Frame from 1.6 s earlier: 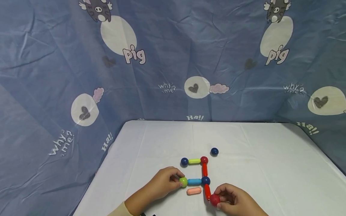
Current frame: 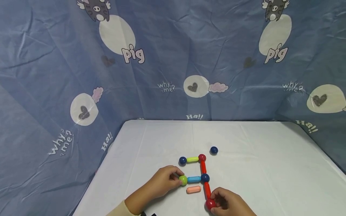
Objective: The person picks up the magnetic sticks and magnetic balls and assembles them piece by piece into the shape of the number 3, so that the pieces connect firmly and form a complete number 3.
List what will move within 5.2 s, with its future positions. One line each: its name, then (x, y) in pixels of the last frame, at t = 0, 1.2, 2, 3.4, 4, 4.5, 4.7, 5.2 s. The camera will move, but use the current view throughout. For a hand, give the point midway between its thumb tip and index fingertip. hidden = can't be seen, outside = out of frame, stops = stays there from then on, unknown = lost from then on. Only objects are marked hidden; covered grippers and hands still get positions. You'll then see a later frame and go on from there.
peach magnetic stick: (194, 190) (194, 190) (191, 193) (195, 207) stops
left hand: (180, 180) (189, 198) (185, 196) (188, 208) (189, 206) (200, 148) (207, 148) (217, 149)

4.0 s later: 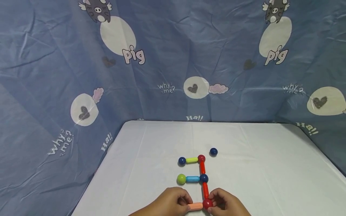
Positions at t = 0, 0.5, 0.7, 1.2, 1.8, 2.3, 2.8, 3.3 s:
dark blue magnetic ball: (214, 152) (214, 152) (214, 152) (214, 152) (210, 154) (202, 163) (185, 197) (182, 207)
left hand: (188, 207) (199, 149) (207, 149) (217, 151) (210, 155) (201, 164) (185, 197) (182, 210)

